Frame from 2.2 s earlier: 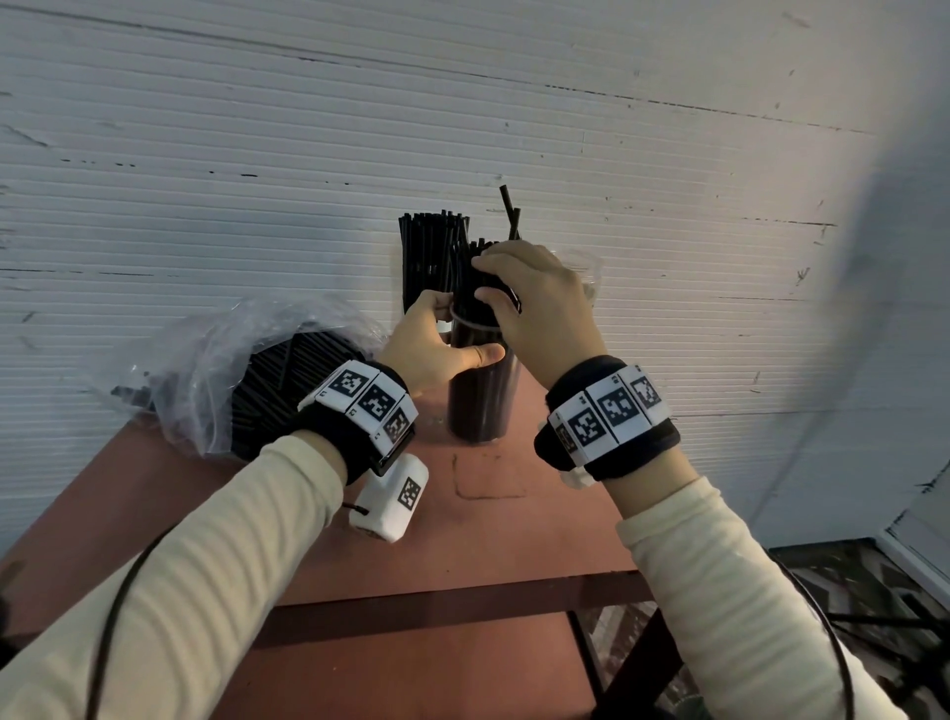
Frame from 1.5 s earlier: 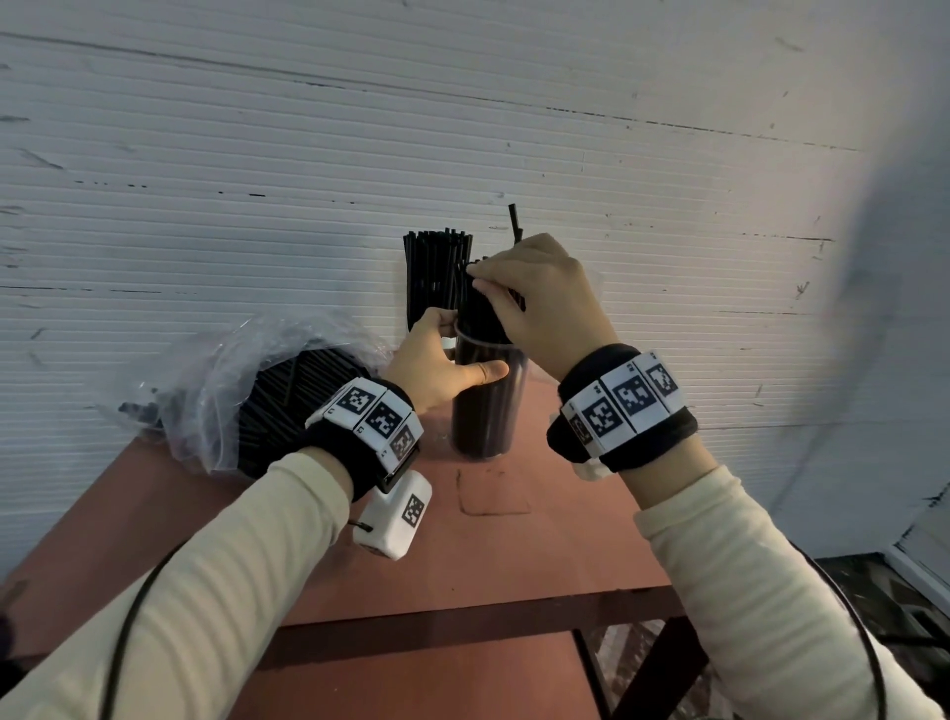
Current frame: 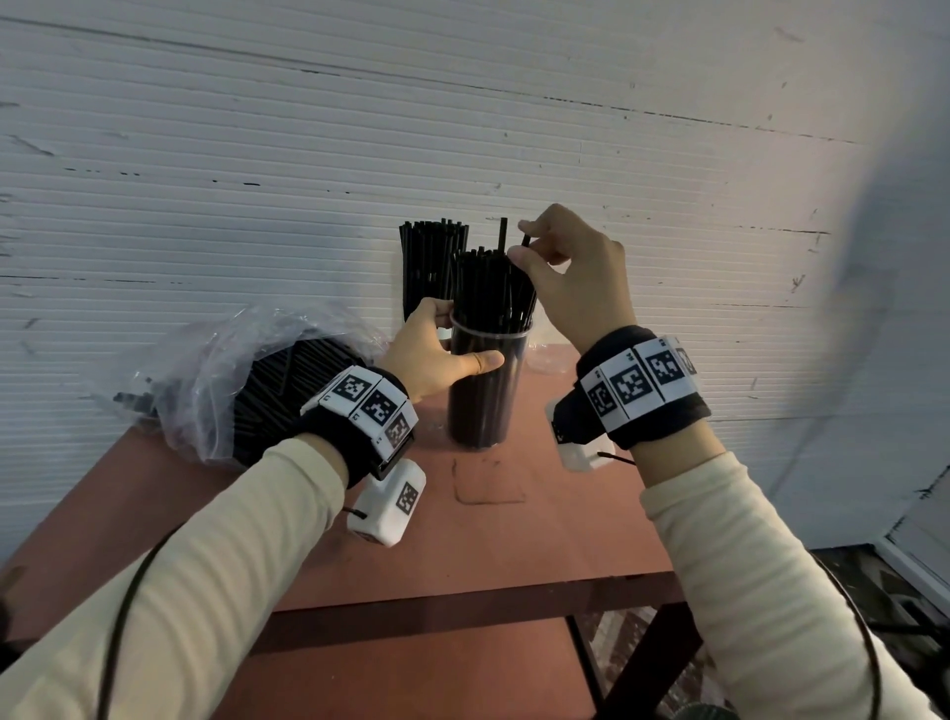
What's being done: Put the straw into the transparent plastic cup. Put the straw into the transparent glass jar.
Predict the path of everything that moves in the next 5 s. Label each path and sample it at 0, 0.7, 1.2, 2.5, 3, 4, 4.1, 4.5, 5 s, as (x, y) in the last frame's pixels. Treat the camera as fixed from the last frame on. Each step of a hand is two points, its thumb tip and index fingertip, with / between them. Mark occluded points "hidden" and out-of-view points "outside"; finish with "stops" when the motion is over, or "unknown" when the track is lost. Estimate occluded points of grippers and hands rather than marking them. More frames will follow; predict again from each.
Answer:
transparent plastic cup of black straws: (484, 383) (484, 383) (484, 383) (495, 371) (490, 321) (488, 308) stops
pale bear cup of black straws: (429, 300) (429, 300) (429, 300) (436, 328) (435, 323) (439, 320) (438, 320) (420, 311) (420, 311)
transparent jar: (552, 349) (552, 349) (552, 349) (552, 349) (552, 349) (562, 308) (564, 308) (510, 328) (447, 365)
left hand: (496, 354)/(456, 310) (498, 355)/(456, 308) (498, 353)/(458, 307) (455, 299)/(395, 258) (455, 314)/(426, 301) (467, 307)/(427, 295) (459, 309)/(425, 295) (414, 298)/(416, 272) (232, 369)/(293, 346)
right hand: (516, 248)/(521, 240) (527, 249)/(516, 261) (511, 262)/(525, 199) (478, 342)/(512, 311) (475, 291)/(518, 271) (552, 276)/(604, 262) (556, 277)/(609, 260) (502, 293)/(552, 260) (435, 324)/(494, 279)

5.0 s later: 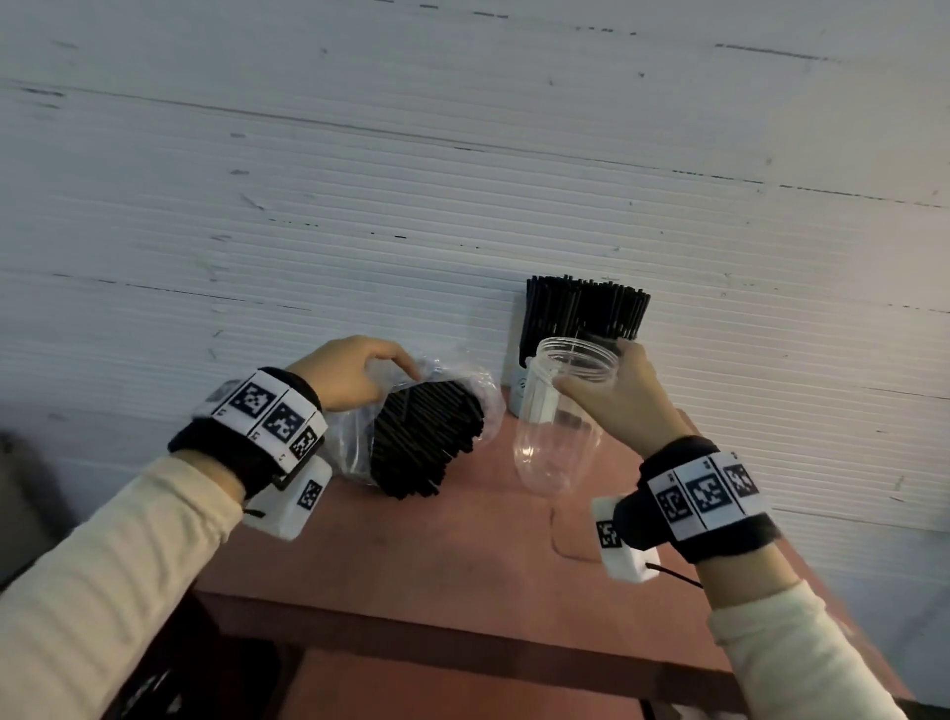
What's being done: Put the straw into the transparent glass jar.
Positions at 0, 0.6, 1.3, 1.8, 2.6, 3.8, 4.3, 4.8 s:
bundle of black straws: hidden (410, 412) (404, 398) (428, 389) (492, 409) (529, 440) (525, 442) (529, 422)
left hand: (375, 394)/(426, 381) (360, 363)/(415, 338) (351, 369)/(404, 340) (364, 380)/(414, 348) (484, 436)/(495, 393) (572, 464)/(569, 455) (575, 477)/(562, 481) (584, 439)/(559, 459)
right hand: (554, 376)/(611, 339) (384, 429)/(400, 410) (399, 411)/(388, 390) (425, 408)/(408, 388) (498, 429)/(478, 401) (522, 365)/(514, 370) (515, 363)/(521, 360) (526, 384)/(552, 337)

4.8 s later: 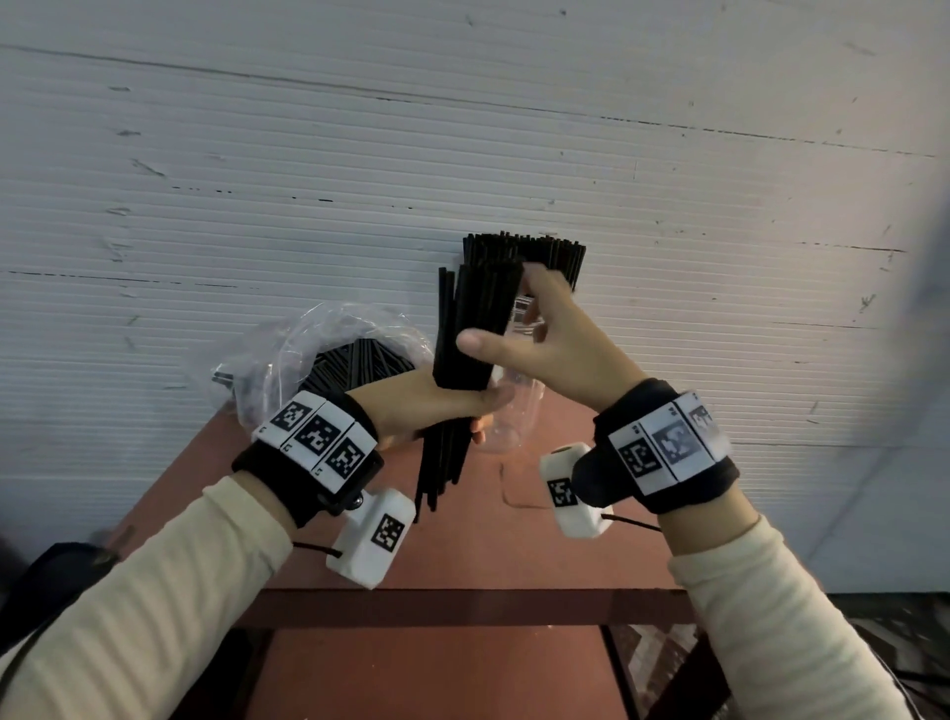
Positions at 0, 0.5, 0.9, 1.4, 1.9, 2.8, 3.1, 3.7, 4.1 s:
bundle of black straws: (465, 379) (583, 254) (581, 212) (546, 213) (515, 306) (504, 343) stops
bundle of black straws: hidden hidden hidden hidden hidden hidden (336, 399) (330, 391) (356, 369)
left hand: (520, 391)/(496, 412) (550, 363)/(512, 283) (549, 360)/(485, 289) (537, 368)/(506, 312) (540, 365)/(503, 311) (344, 311)/(360, 281) (305, 368)/(336, 327) (273, 345)/(328, 298) (292, 350)/(333, 302)
right hand: (456, 340)/(482, 290) (549, 233)/(557, 234) (561, 190)/(573, 194) (514, 198)/(536, 213) (480, 289)/(511, 298) (377, 341)/(375, 349) (320, 416)/(330, 387) (328, 405)/(311, 387) (358, 381)/(337, 370)

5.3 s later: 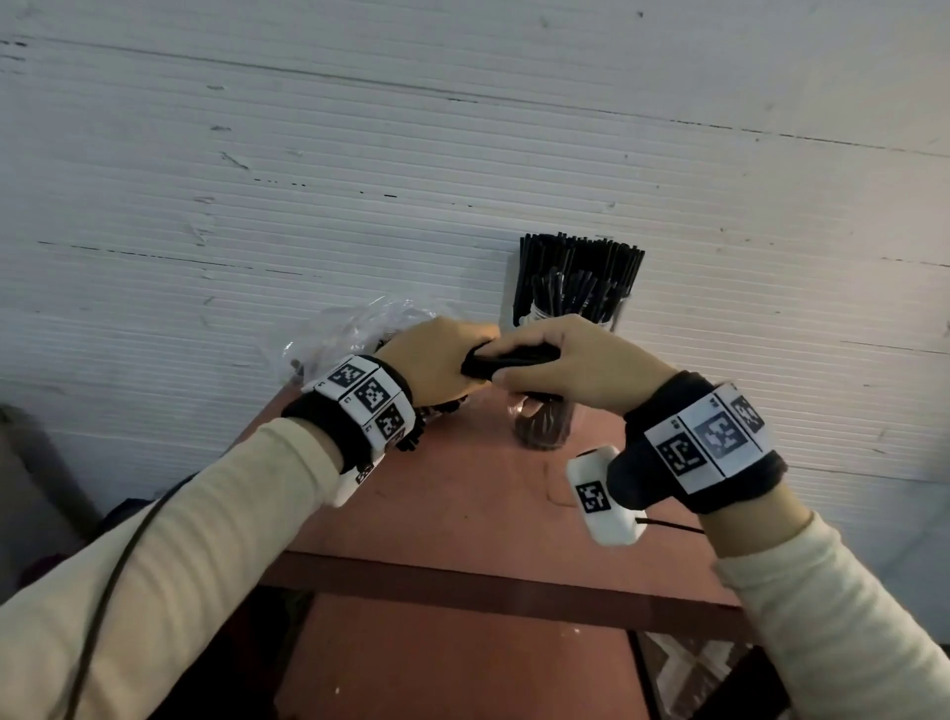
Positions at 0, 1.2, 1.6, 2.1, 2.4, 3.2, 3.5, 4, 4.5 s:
bundle of black straws: (497, 361) (516, 365) (593, 340) (676, 212) (601, 281) (563, 303) hidden hidden hidden
left hand: (494, 368)/(489, 365) (568, 367)/(547, 393) (610, 398)/(595, 364) (593, 363)/(535, 275) (590, 364)/(547, 295) (554, 358)/(518, 278) (427, 291)/(447, 262) (354, 345)/(397, 316) (341, 337)/(391, 297)
right hand: (496, 376)/(476, 353) (528, 324)/(554, 266) (567, 309)/(575, 316) (658, 178)/(683, 187) (569, 255)/(589, 262) (553, 262)/(545, 229) (461, 317)/(451, 319) (360, 409)/(379, 371) (390, 405)/(370, 387)

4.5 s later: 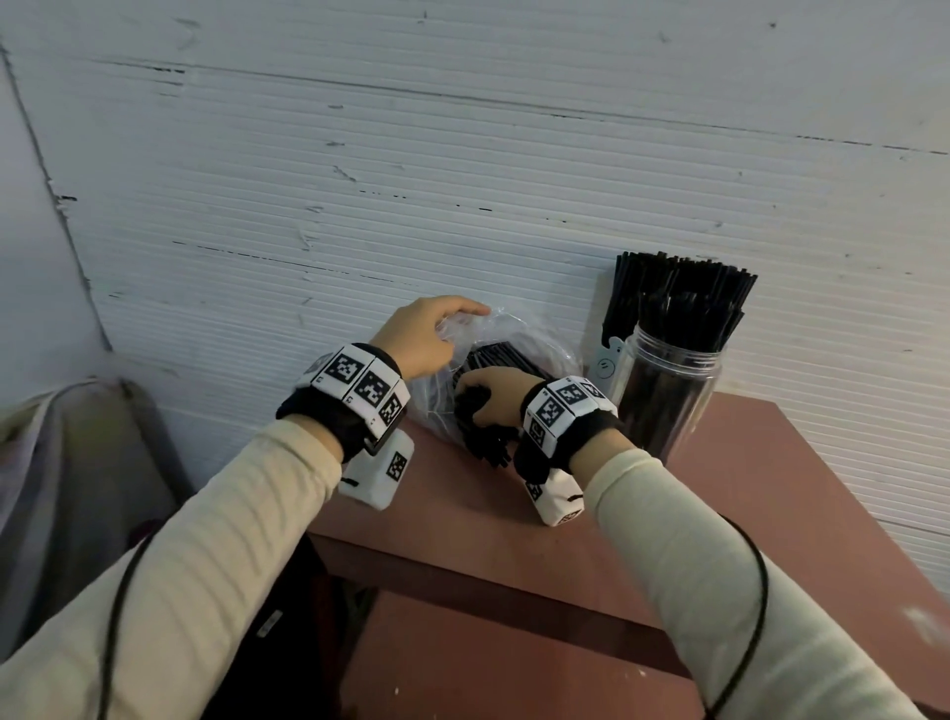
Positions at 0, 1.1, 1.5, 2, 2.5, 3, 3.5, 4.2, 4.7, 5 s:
bundle of black straws: (473, 401) (600, 400) (641, 354) (609, 410) (617, 412) (632, 394) (771, 313) (782, 248) (773, 258) (740, 289)
left hand: (439, 347)/(490, 311) (592, 426)/(598, 391) (671, 388)/(649, 394) (660, 429)/(655, 411) (661, 448)/(655, 445) (688, 429)/(659, 447) (740, 405)/(697, 339) (695, 401)/(664, 316) (707, 402)/(666, 316) (711, 399)/(666, 320)
right hand: (478, 417)/(457, 397) (617, 427)/(583, 400) (676, 287)/(672, 232) (604, 356)/(593, 314) (614, 343)/(622, 338) (647, 362)/(671, 289) (731, 296)/(741, 303) (779, 197)/(787, 207) (766, 222)/(775, 226) (710, 261)/(720, 272)

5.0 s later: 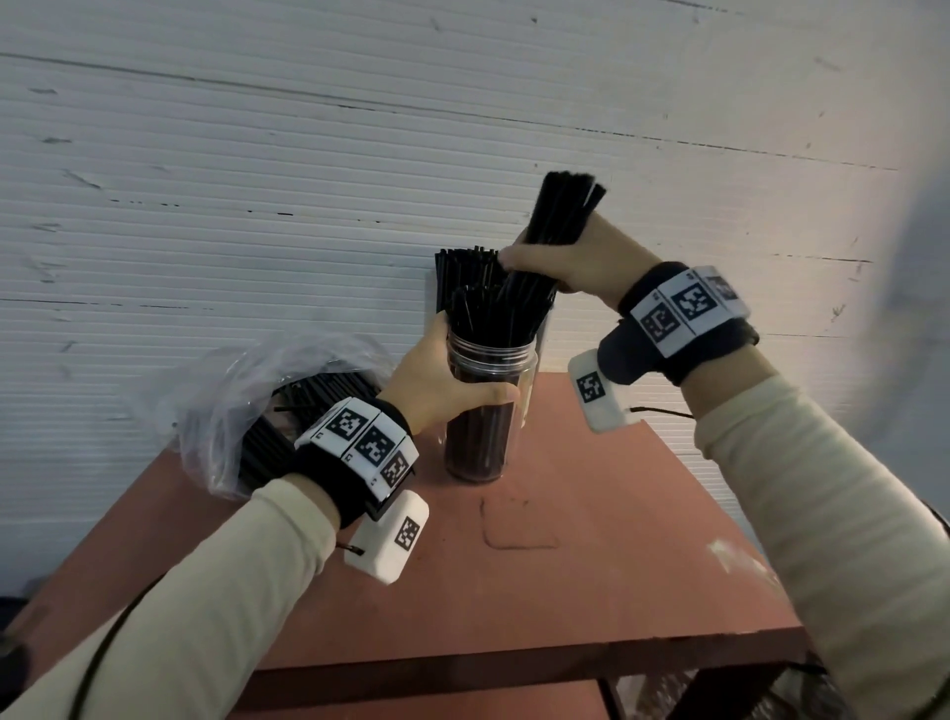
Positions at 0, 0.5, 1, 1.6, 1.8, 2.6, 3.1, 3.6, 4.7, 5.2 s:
bundle of black straws: (537, 279) (483, 312) (479, 323) hidden hidden hidden hidden hidden hidden hidden
bundle of black straws: hidden hidden hidden hidden hidden (271, 453) (304, 409) (315, 416) (430, 382) (426, 422)
left hand: (523, 394)/(479, 317) (520, 391)/(477, 315) (520, 391)/(467, 319) (312, 345)/(349, 315) (270, 381)/(293, 349) (215, 399)/(278, 344) (225, 401)/(276, 344) (240, 393)/(288, 341) (458, 403)/(448, 397) (478, 424)/(475, 414)
right hand: (501, 255)/(516, 264) (480, 259)/(499, 180) (459, 289)/(448, 275) (362, 348)/(357, 352) (297, 443)/(321, 436) (277, 492)/(244, 441) (317, 445)/(276, 408) (320, 432)/(296, 406) (449, 351)/(417, 306) (394, 346)/(382, 313)

